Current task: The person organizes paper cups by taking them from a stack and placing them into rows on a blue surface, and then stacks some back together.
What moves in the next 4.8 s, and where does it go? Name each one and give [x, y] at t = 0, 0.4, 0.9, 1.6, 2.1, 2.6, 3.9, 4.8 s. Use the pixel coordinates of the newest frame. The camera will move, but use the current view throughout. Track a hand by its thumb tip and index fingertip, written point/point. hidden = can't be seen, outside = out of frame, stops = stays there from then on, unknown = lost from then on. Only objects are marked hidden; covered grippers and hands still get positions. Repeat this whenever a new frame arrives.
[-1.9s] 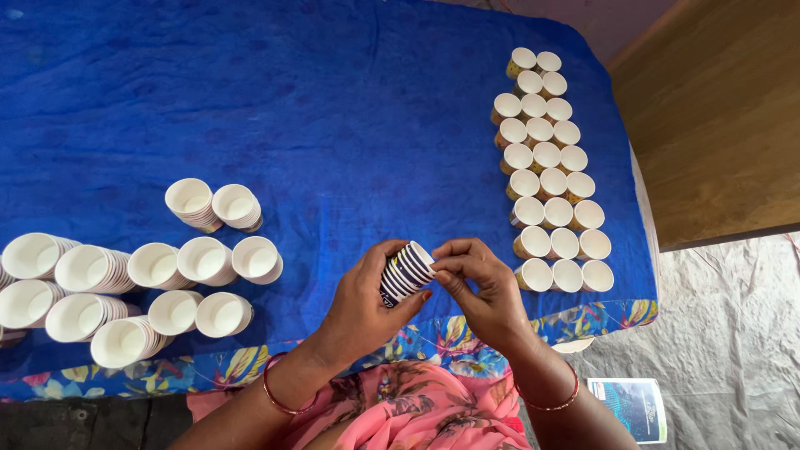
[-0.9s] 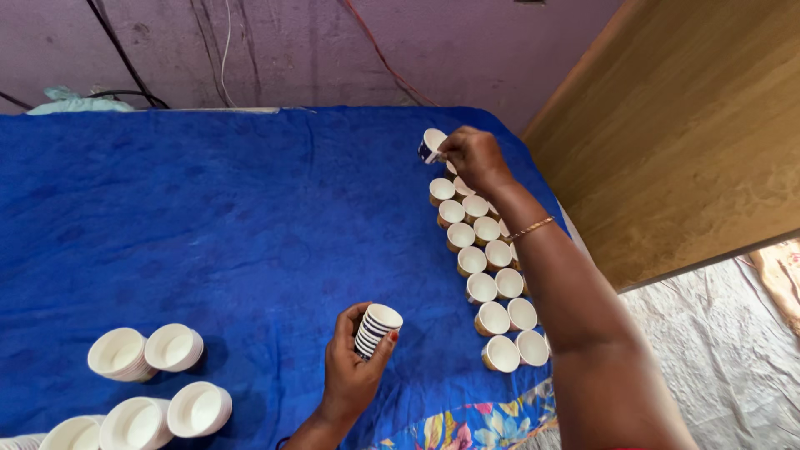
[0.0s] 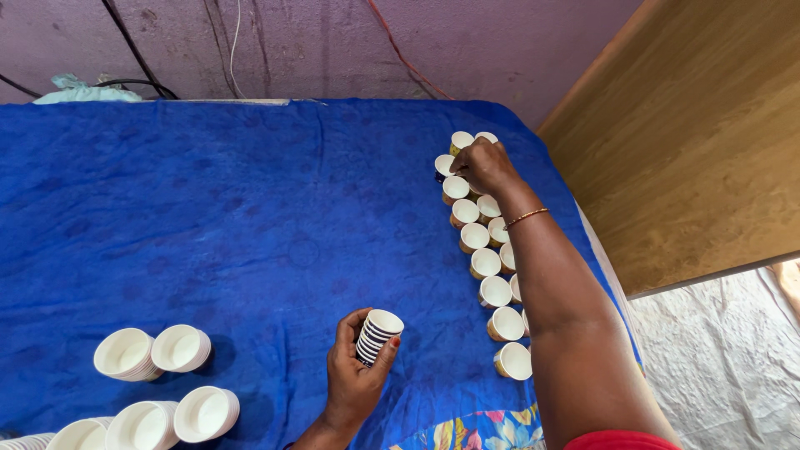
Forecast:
stack of dark blue paper cups: [378, 337] [384, 334] [381, 344] [375, 341] [377, 341] [375, 339] [399, 421] [402, 420]
dark blue paper cup: hidden hidden [389, 319] [437, 131] [437, 143] stops
left hand: [395, 338]/[374, 314] [405, 334]/[380, 313] [405, 342]/[377, 318] [399, 342]/[369, 318] [402, 343]/[373, 318] [398, 339]/[369, 315] [424, 435]/[412, 395] [425, 425]/[410, 389]
right hand: [460, 171]/[454, 165] [415, 245]/[412, 239] [404, 327]/[401, 318] [453, 140]/[444, 137] [449, 148]/[441, 149] [468, 130]/[453, 128] [435, 444]/[432, 428] [517, 400]/[511, 395]

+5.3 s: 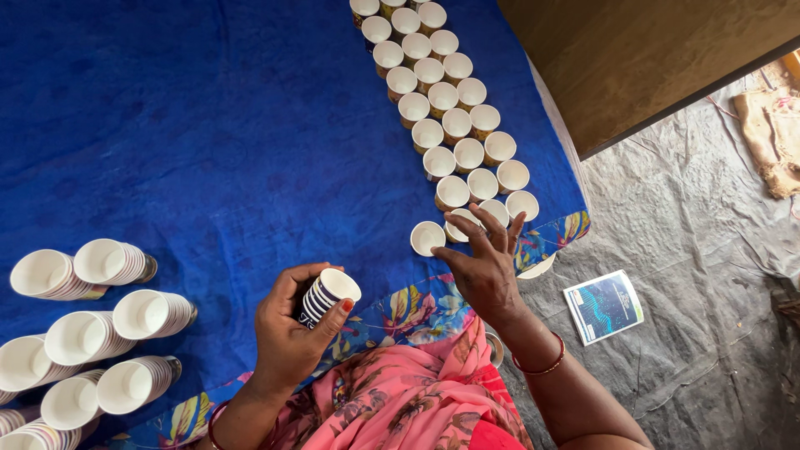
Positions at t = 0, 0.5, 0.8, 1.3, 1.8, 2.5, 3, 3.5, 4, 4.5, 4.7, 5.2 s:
stack of dark blue paper cups: [326, 297] [331, 299] [349, 298] [348, 309] [324, 312] [313, 303] [311, 308] [342, 299] [332, 304] [321, 306] stops
dark blue paper cup: hidden hidden hidden [384, 274] [412, 201] [414, 208] [414, 209] [405, 213] stops
dark blue paper cup: hidden hidden hidden hidden hidden hidden hidden hidden [377, 213] [395, 173] stops
left hand: [348, 299]/[329, 270] [352, 300]/[334, 270] [379, 305]/[354, 272] [382, 317]/[351, 279] [358, 318]/[326, 284] [328, 297]/[314, 272] [306, 304]/[307, 271] [369, 306]/[341, 272] [359, 304]/[328, 273] [345, 310]/[314, 277] stops
right hand: [446, 258]/[435, 255] [451, 256]/[439, 250] [418, 296]/[413, 282] [414, 291]/[410, 281] [434, 217]/[427, 215] [443, 218]/[426, 224] [440, 220]/[427, 224] [401, 283]/[392, 269] [408, 226]/[406, 216] [419, 185]/[415, 183] [423, 184]/[417, 186] [427, 178]/[418, 179]

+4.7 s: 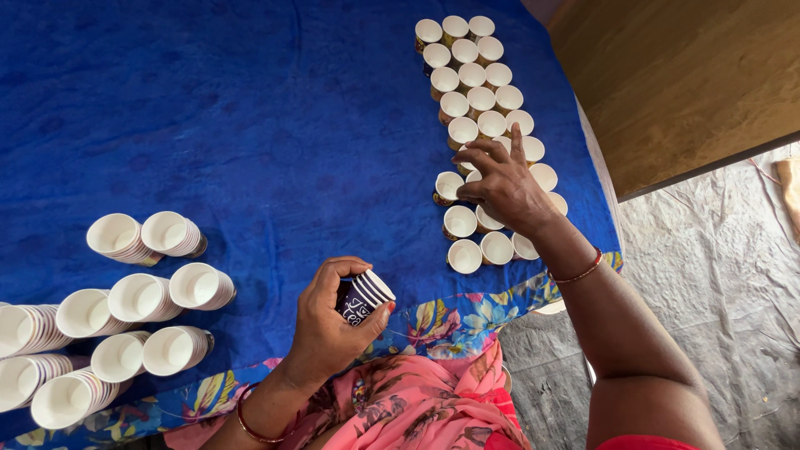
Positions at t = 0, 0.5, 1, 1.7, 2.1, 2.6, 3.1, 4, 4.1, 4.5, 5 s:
stack of dark blue paper cups: [365, 297] [366, 296] [381, 291] [364, 295] [354, 296] [357, 296] [360, 295] stops
dark blue paper cup: hidden hidden hidden [441, 142] [434, 160] stops
left hand: [385, 306]/[365, 269] [388, 305]/[365, 269] [409, 302]/[384, 264] [391, 301]/[363, 267] [384, 302]/[354, 269] [386, 303]/[358, 270] [390, 302]/[364, 271] [389, 306]/[359, 271] [387, 306]/[359, 271] [389, 306]/[359, 270] [393, 305]/[365, 269]
right hand: [467, 199]/[462, 200] [473, 193]/[465, 193] [422, 276]/[414, 266] [456, 157]/[457, 149] [447, 170]/[447, 168] [457, 173]/[451, 170] [482, 236]/[480, 217] [460, 237]/[447, 188] [462, 238]/[447, 192] [467, 241]/[445, 198] [514, 229]/[508, 181]

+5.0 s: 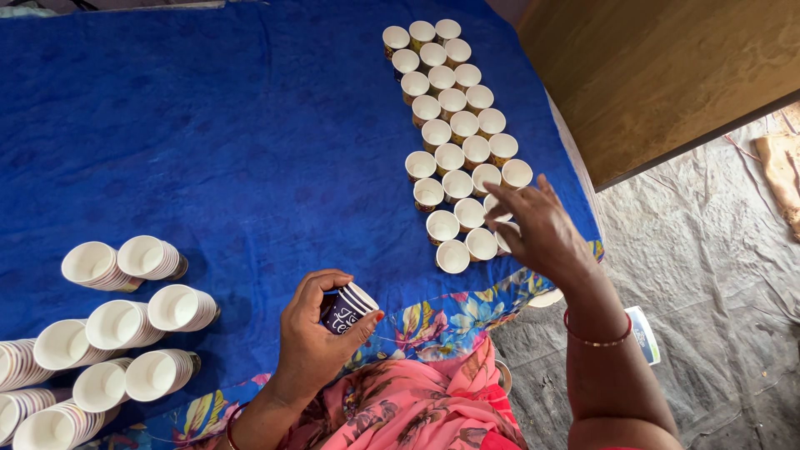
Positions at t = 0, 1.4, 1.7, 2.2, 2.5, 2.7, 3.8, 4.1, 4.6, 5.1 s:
stack of dark blue paper cups: [348, 309] [341, 310] [341, 310] [336, 311] [337, 310] [336, 312] [333, 310] stops
left hand: [378, 313]/[347, 280] [372, 315]/[339, 283] [371, 315]/[338, 283] [367, 315]/[334, 282] [367, 315]/[334, 282] [367, 316]/[333, 283] [360, 314]/[334, 280] stops
right hand: [494, 228]/[484, 181] [433, 219]/[408, 165] [444, 184]/[426, 132] [429, 176]/[404, 139] [427, 193]/[404, 141] [432, 196]/[402, 146] [445, 184]/[415, 132] [425, 192]/[403, 138] [439, 181]/[404, 135] [450, 173]/[433, 116]

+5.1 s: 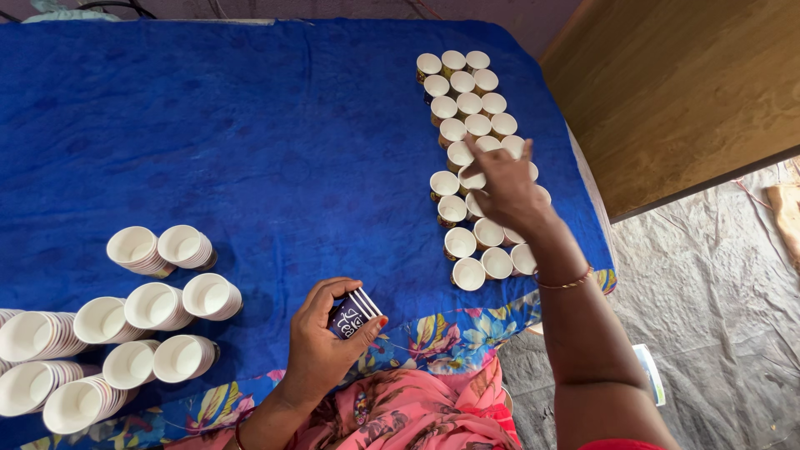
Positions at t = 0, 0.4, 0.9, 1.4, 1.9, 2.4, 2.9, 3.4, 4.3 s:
stack of dark blue paper cups: [354, 314] [357, 314] [356, 315] [358, 313] [363, 313] [363, 312] [380, 314] [356, 309] [347, 313]
dark blue paper cup: hidden hidden hidden hidden hidden hidden hidden [422, 175] [436, 164]
left hand: [380, 319]/[358, 284] [383, 320]/[363, 286] [382, 321]/[361, 287] [386, 320]/[362, 285] [390, 319]/[366, 285] [391, 319]/[367, 284] [404, 329]/[386, 286] [390, 318]/[361, 278] [379, 321]/[351, 284]
right hand: [477, 192]/[466, 136] [494, 236]/[498, 177] [469, 259]/[450, 200] [474, 255]/[458, 200] [476, 289]/[474, 279] [478, 286]/[477, 280] [412, 314]/[404, 308] [444, 187]/[444, 184] [453, 164]/[449, 172]

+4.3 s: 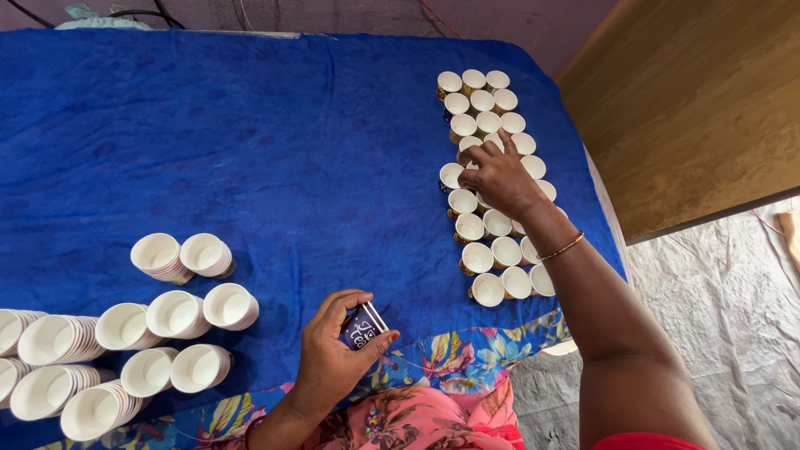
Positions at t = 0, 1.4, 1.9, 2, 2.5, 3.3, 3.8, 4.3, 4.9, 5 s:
stack of dark blue paper cups: [362, 326] [359, 318] [356, 311] [358, 307] [362, 239] [388, 210] [384, 215] [389, 217] [435, 120] [434, 124]
left hand: [394, 336]/[367, 297] [393, 327]/[362, 291] [388, 316]/[358, 282] [390, 312]/[360, 279] [382, 247]/[363, 218] [404, 216]/[383, 191] [399, 222]/[380, 199] [405, 227]/[383, 202] [397, 230]/[370, 194] [395, 237]/[368, 202]
right hand: [469, 179]/[465, 188] [459, 155]/[458, 155] [462, 159]/[455, 162] [461, 158]/[454, 162] [462, 137]/[458, 132] [462, 160]/[457, 151] [459, 157]/[453, 156] [443, 162]/[438, 155] [449, 128]/[446, 125] [449, 133]/[445, 130]

